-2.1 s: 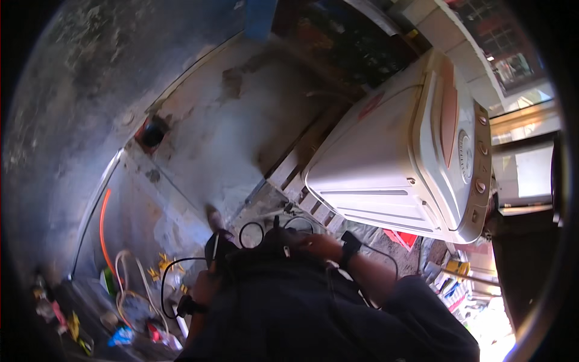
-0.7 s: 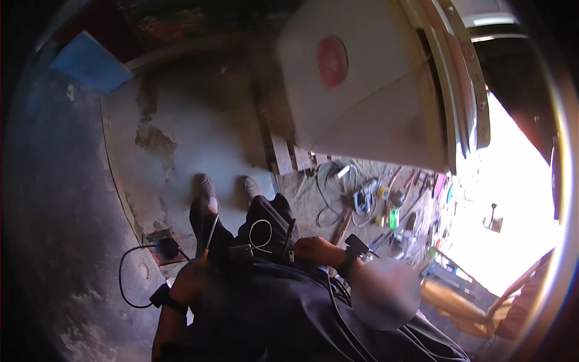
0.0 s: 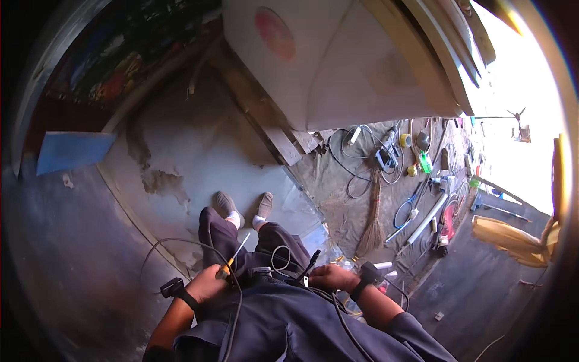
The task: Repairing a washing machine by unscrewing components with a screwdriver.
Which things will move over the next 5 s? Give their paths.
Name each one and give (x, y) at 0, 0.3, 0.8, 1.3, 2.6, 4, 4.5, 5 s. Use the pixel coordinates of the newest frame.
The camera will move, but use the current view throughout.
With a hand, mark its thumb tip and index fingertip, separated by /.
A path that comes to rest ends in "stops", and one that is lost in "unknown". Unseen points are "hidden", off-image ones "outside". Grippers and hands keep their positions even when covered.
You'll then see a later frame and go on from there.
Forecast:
screwdriver with green and yellow handle: (230, 262) (219, 215) (218, 154) (230, 136) (240, 121) (268, 136) (271, 133) (272, 134)
left hand: (226, 279)/(225, 275) (218, 235)/(215, 228) (215, 169)/(214, 159) (227, 147)/(228, 139) (235, 133)/(236, 124) (259, 145)/(264, 135) (262, 142)/(267, 132) (267, 137)/(268, 136)
right hand: (310, 281)/(309, 282) (302, 275)/(299, 276) (289, 186)/(286, 194) (291, 136)/(289, 137) (291, 124)/(290, 123) stops

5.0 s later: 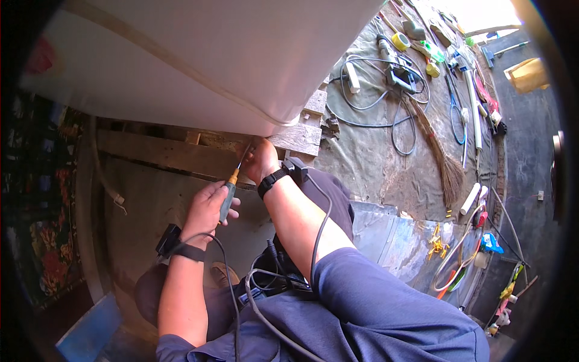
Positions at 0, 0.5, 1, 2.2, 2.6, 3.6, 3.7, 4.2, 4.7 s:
left hand: (229, 191)/(232, 186) (216, 194)/(213, 187) (210, 193)/(209, 189) (209, 192)/(212, 194) (222, 190)/(217, 187) (221, 189)/(219, 185) (220, 183)/(213, 179) (214, 187)/(209, 181) (212, 188)/(211, 185)
right hand: (257, 133)/(249, 133) (252, 132)/(248, 133) (252, 132)/(249, 134) (257, 132)/(256, 133) (258, 131)/(256, 131) (266, 131)/(263, 132) (268, 130)/(266, 131) (264, 130)/(260, 132) (265, 132)/(262, 134)

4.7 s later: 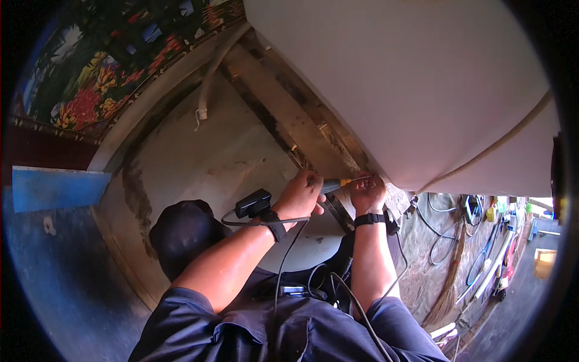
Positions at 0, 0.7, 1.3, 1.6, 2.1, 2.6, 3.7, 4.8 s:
left hand: (325, 185)/(318, 180) (323, 180)/(317, 178) (323, 182)/(316, 176) (324, 185)/(317, 179) (321, 184)/(314, 175) (319, 192)/(313, 184) (314, 182)/(309, 180) (310, 186)/(307, 180)

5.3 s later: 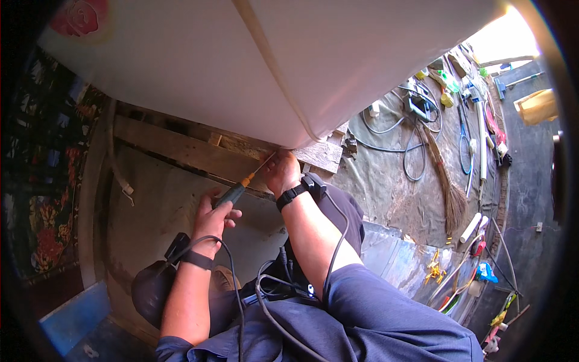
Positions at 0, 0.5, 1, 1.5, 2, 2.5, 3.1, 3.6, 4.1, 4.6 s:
screwdriver with green and yellow handle: (245, 182) (247, 185) (250, 186) (286, 203) (284, 194) stops
left hand: (223, 195)/(221, 191) (227, 197)/(226, 194) (228, 200)/(235, 201) (252, 182)/(247, 186) (264, 155)/(259, 163) (274, 140)/(286, 161) stops
right hand: (281, 147)/(277, 148) (281, 145)/(276, 147) (280, 148)/(272, 150) (302, 163)/(292, 166) (304, 158)/(294, 160) stops

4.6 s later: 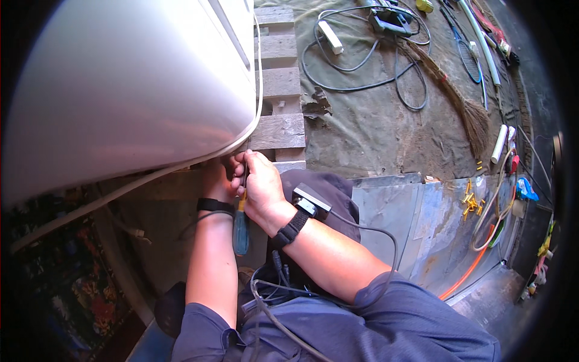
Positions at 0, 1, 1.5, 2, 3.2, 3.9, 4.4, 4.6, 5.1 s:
screwdriver with green and yellow handle: (242, 204) (243, 205) (243, 206) hidden (242, 207) (243, 206) (243, 208) (244, 208) (215, 218)
left hand: (215, 145)/(239, 161) (220, 145)/(239, 160) (222, 145)/(238, 162) (220, 145)/(237, 163) (223, 147)/(235, 166) (225, 148)/(237, 161) (228, 146)/(236, 158) (225, 146)/(235, 155) (211, 235)/(219, 221)

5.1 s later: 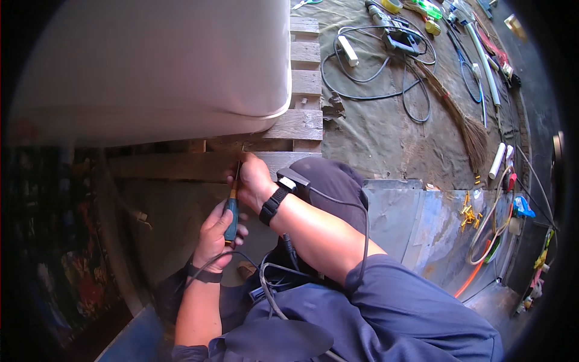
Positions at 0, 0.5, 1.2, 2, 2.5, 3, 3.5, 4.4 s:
screwdriver with green and yellow handle: (233, 195) (226, 192) (235, 184) (231, 179) (229, 180) (224, 173) stops
left hand: (228, 209)/(236, 200) (226, 210)/(224, 194) (231, 200)/(233, 186) (217, 194)/(228, 182) (227, 194)/(222, 180) (225, 191)/(220, 175) (226, 191)/(225, 188) (228, 189)/(223, 173)
right hand: (241, 154)/(234, 155) (241, 135)/(233, 131) (252, 127)/(244, 130) (252, 129)/(245, 130) (251, 130)/(242, 129) (246, 133)/(240, 130) (244, 135)/(235, 133) (246, 133)/(241, 131)

